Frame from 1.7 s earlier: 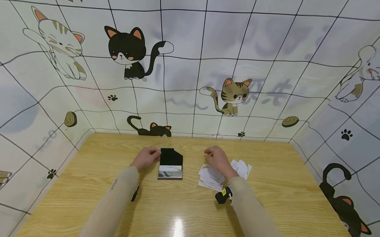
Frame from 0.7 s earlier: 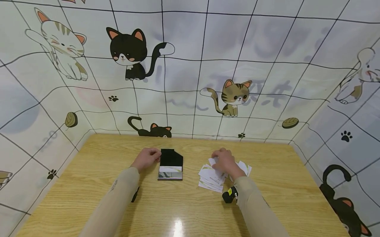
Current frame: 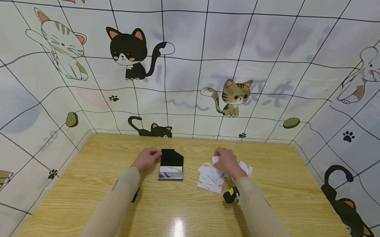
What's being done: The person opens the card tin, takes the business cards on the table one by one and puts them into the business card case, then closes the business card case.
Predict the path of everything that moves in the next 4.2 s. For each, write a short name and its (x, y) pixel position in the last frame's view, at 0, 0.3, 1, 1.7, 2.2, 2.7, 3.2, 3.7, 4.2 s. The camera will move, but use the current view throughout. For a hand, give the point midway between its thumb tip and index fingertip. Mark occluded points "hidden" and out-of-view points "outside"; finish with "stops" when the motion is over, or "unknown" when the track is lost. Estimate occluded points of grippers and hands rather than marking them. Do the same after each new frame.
white business card: (218, 165) (221, 167) (214, 164) (200, 164) (188, 162) (182, 163) (174, 164) (172, 164) (171, 165)
right hand: (217, 160) (221, 157) (220, 152) (208, 154) (199, 156) (193, 158) (186, 159) (184, 159) (183, 161)

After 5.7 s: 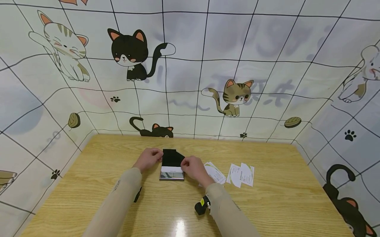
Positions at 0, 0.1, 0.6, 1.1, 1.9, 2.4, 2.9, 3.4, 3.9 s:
right hand: (184, 167) (185, 166) (201, 162) (213, 164) (210, 168) (211, 168) (212, 168) (215, 165) (219, 161)

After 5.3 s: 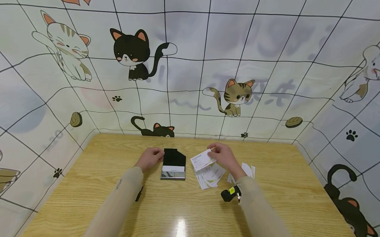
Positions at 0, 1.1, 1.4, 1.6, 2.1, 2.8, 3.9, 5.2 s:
white business card: (203, 160) (184, 162) (180, 162) (177, 163) (173, 164) (173, 166) stops
right hand: (211, 151) (192, 155) (189, 156) (187, 157) (184, 159) (183, 164) (182, 169) (201, 161)

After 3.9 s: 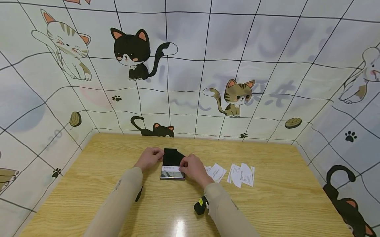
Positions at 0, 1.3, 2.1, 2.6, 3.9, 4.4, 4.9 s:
white business card: (217, 173) (217, 173) (216, 173) (216, 172) (213, 169) (204, 163) (192, 159)
right hand: (182, 169) (201, 161) (218, 167) (219, 169) (220, 161) (212, 156) (202, 154)

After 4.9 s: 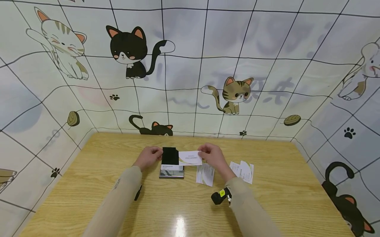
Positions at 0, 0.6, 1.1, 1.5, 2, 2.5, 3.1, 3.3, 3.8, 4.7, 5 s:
white business card: (190, 158) (182, 159) (177, 161) (174, 162) (172, 163) (171, 165) stops
right hand: (201, 153) (192, 154) (188, 156) (185, 157) (183, 158) (182, 161) (181, 165) (181, 166) (181, 167) (195, 162) (201, 164)

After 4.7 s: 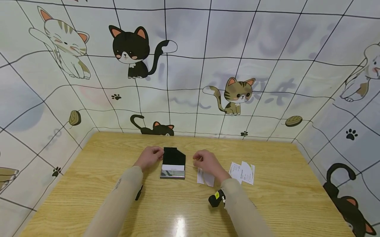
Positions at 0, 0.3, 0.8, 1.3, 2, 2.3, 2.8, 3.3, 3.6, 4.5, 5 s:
white business card: (208, 177) (208, 177) (208, 175) (209, 173) (211, 171) (212, 169) (211, 166) (202, 163) (198, 162) (186, 160) (179, 161)
right hand: (196, 162) (202, 164) (207, 168) (208, 167) (210, 164) (212, 161) (213, 156) (210, 152) (206, 151) (196, 153) (191, 156)

